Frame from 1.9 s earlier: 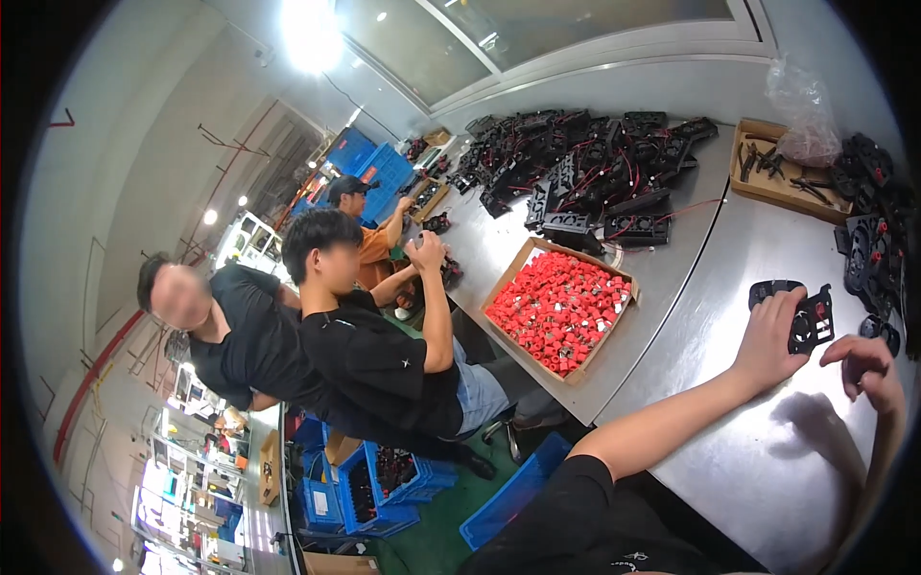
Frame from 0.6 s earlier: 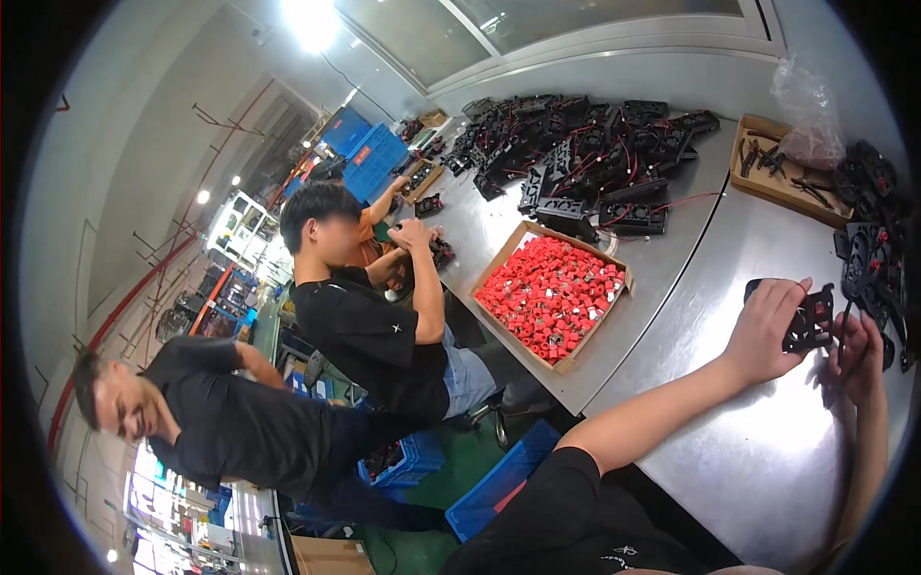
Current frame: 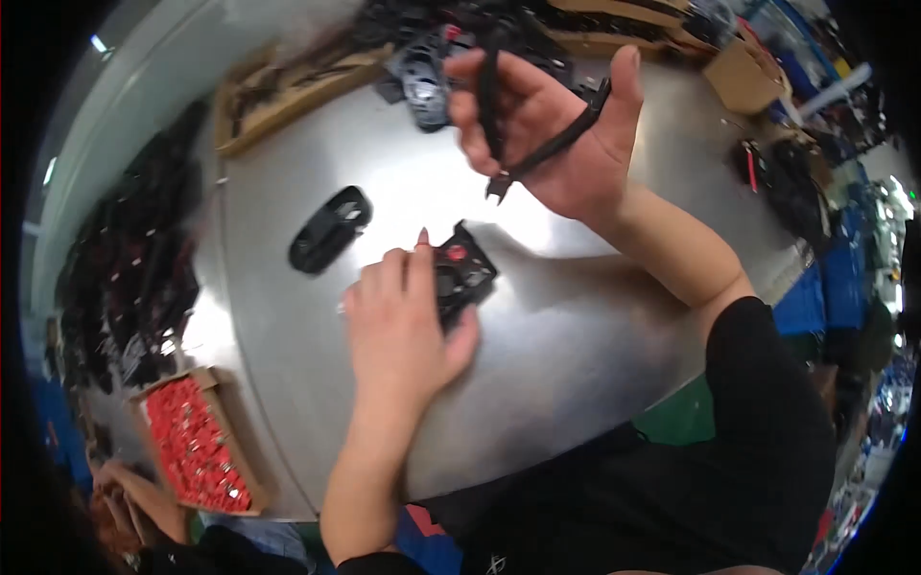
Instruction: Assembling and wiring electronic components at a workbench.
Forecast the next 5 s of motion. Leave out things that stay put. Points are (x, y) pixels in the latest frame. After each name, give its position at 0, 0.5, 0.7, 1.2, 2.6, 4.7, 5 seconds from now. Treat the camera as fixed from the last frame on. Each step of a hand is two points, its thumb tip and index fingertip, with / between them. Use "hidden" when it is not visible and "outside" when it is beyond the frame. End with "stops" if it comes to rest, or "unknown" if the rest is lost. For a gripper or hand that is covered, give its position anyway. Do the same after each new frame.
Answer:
black-handled cutting pliers: (518, 147) (550, 199) (534, 208) (513, 231) (504, 243) (550, 242) (529, 205)
black dual-fan housing with red knob: (449, 285) (465, 292) (461, 296) (474, 303) (477, 303) (512, 309) (476, 286)
left hand: (466, 307)/(429, 237) (488, 311)/(442, 246) (488, 314)/(442, 256) (503, 311)/(453, 271) (498, 313)/(460, 259) (524, 316)/(508, 231) (488, 302)/(456, 250)
right hand: (655, 51)/(448, 70) (654, 142)/(478, 161) (568, 177)/(471, 197) (499, 307)/(449, 217) (462, 353)/(449, 241) (595, 117)/(517, 303) (642, 165)/(456, 201)

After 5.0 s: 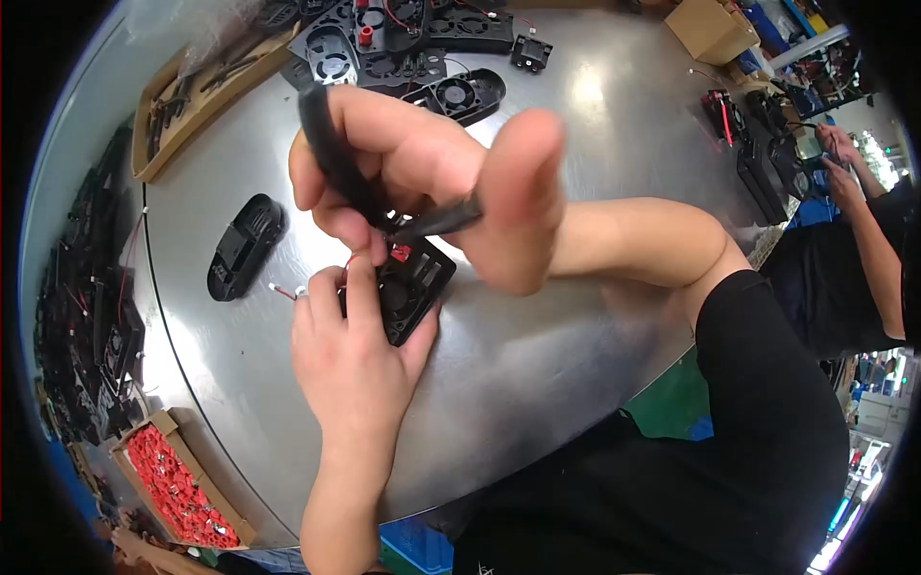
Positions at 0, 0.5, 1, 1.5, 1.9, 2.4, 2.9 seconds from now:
black-handled cutting pliers: (389, 208) (381, 221) (397, 243) (395, 210) (394, 223) (421, 92) (367, 217)
black dual-fan housing with red knob: (400, 292) (402, 294) (395, 292) (397, 288) (391, 290) (376, 279) (241, 343)
left hand: (419, 306)/(368, 254) (420, 304)/(364, 254) (423, 299)/(370, 247) (422, 297)/(360, 248) (422, 296)/(364, 254) (404, 296)/(340, 242) (163, 367)/(241, 238)
right hand: (571, 106)/(317, 212) (491, 182)/(337, 231) (622, 280)/(339, 225) (552, 183)/(337, 212) (604, 258)/(337, 235) (547, 13)/(363, 60) (366, 270)/(315, 186)

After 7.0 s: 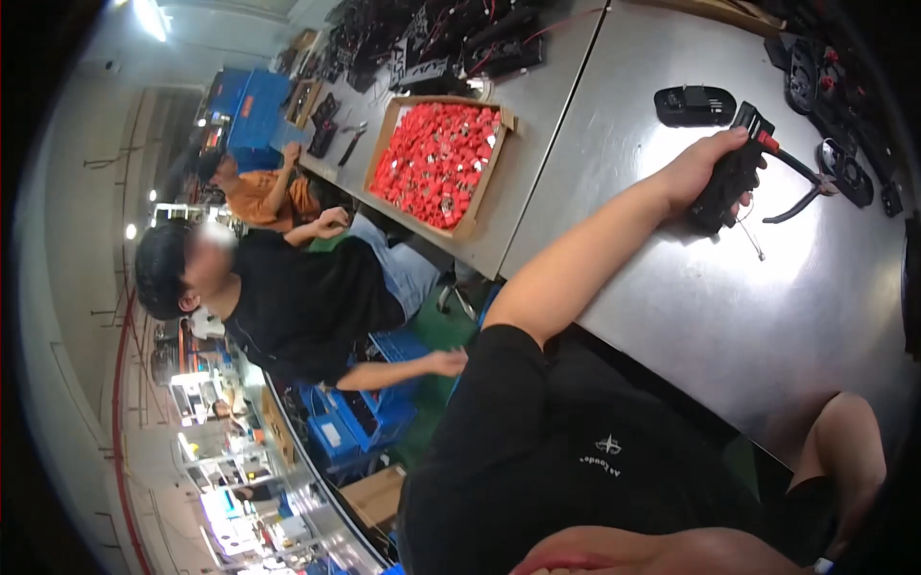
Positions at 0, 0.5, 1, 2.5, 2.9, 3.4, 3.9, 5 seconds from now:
black dual-fan housing with red knob: (731, 172) (753, 180) (729, 179) (700, 150) (689, 291) (541, 160) (404, 43) hidden
left hand: (741, 125)/(765, 162) (763, 136)/(779, 178) (738, 130)/(760, 171) (708, 178)/(687, 96) (706, 374)/(691, 255) (540, 159)/(537, 131) (383, 43)/(400, 46) (619, 165)/(624, 148)

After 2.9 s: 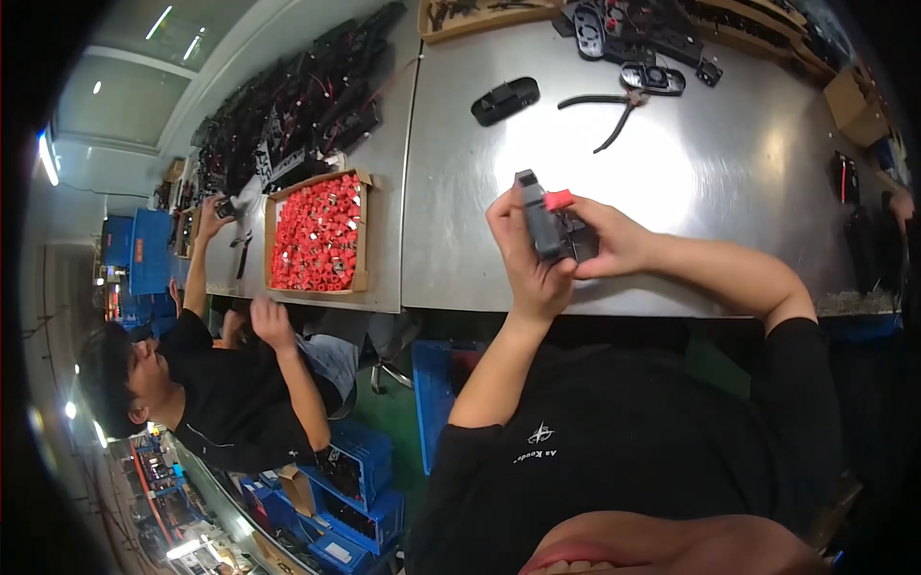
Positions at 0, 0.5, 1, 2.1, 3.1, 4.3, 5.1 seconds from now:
black dual-fan housing with red knob: (550, 227) (397, 197) (263, 144) hidden hidden hidden hidden
black dual-fan housing with red wires: hidden hidden hidden (454, 157) (548, 200) (560, 184) (592, 158)
left hand: (595, 270)/(534, 197) (395, 195)/(386, 176) (246, 149)/(260, 148) (452, 166)/(455, 155) (327, 233)/(322, 219) (552, 158)/(553, 136) (583, 181)/(590, 159)
right hand: (572, 275)/(546, 199) (565, 256)/(531, 209) (567, 247)/(553, 238) (572, 227)/(542, 200) (560, 183)/(561, 201) (561, 183)/(559, 173) (623, 158)/(586, 168)

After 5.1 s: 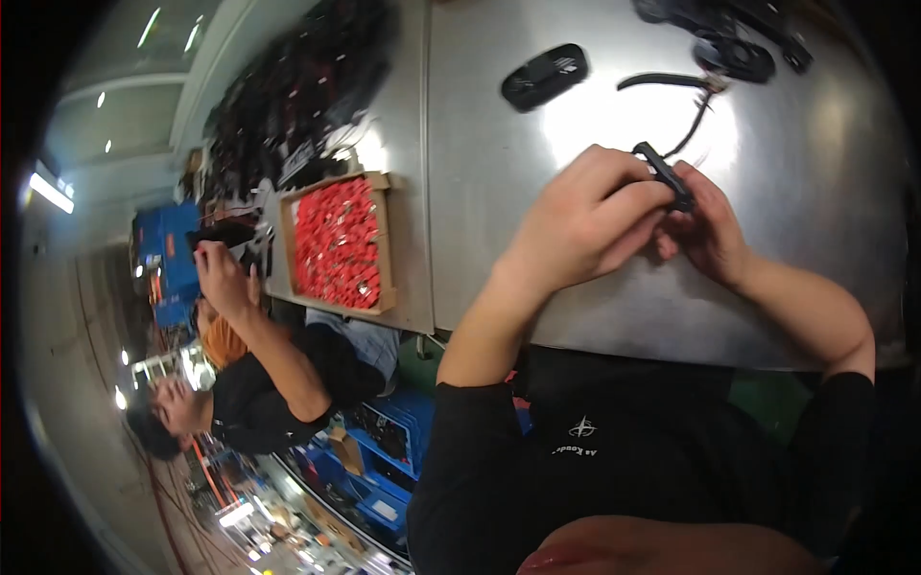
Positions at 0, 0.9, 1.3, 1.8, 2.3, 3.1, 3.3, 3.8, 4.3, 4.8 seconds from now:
black dual-fan housing with red wires: (662, 178) (647, 179) (639, 132) (639, 123) (633, 231) (606, 237) (613, 234) (612, 227) (636, 232) (661, 188)
left hand: (650, 216)/(663, 192) (672, 189)/(664, 138) (698, 142)/(684, 118) (697, 133)/(686, 117) (653, 223)/(652, 178) (641, 222)/(639, 193) (644, 220)/(641, 188) (639, 209)/(654, 150) (659, 200)/(645, 117) (680, 219)/(657, 173)
right hand: (700, 183)/(649, 178) (708, 153)/(676, 169) (743, 120)/(712, 134) (767, 114)/(723, 130) (664, 253)/(652, 189) (648, 263)/(630, 184) (651, 264)/(634, 181) (660, 215)/(649, 161) (669, 212)/(667, 188) (684, 192)/(686, 175)

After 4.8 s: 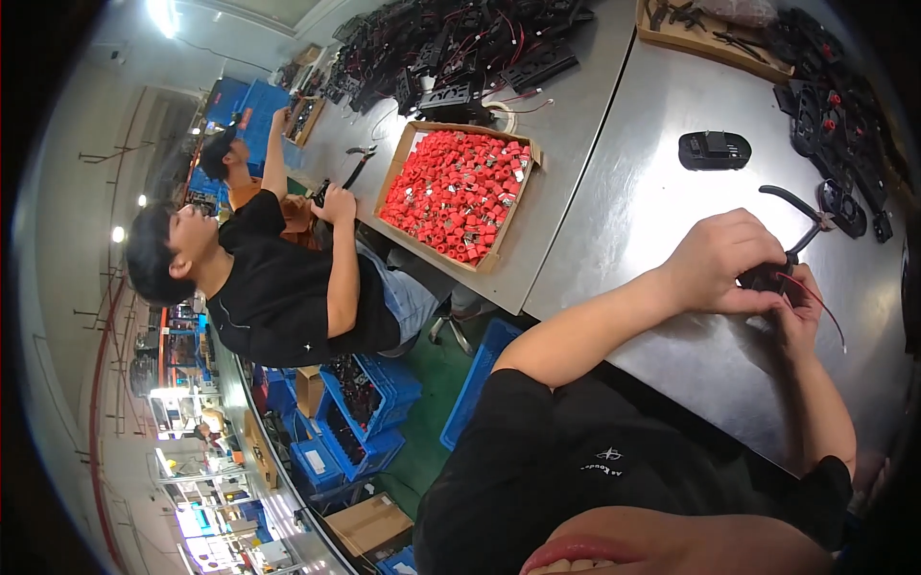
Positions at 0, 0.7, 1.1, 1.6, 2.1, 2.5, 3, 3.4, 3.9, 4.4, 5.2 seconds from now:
black dual-fan housing with red wires: (763, 279) (765, 281) (762, 279) (754, 276) (756, 289) (757, 289) (747, 271) (741, 297) (742, 303) (734, 277) (731, 282)
small red knob switch: hidden hidden hidden hidden hidden hidden (762, 270) (769, 274) (762, 283) (753, 270) (742, 272)
left hand: (776, 305)/(776, 263) (773, 317)/(770, 263) (767, 325)/(773, 265) (764, 322)/(773, 256) (763, 329)/(781, 276) (764, 327)/(775, 267) (749, 327)/(746, 232) (749, 304)/(731, 218) (753, 302)/(728, 249) (741, 318)/(743, 253) (737, 314)/(742, 249)
right hand: (770, 292)/(776, 280) (772, 286)/(776, 272) (771, 285)/(773, 267) (769, 284)/(766, 264) (779, 262)/(749, 272) (778, 283)/(749, 268) (754, 286)/(766, 263) (760, 293)/(772, 276) (754, 299)/(766, 280) (750, 282)/(755, 267) (755, 276)/(759, 254)

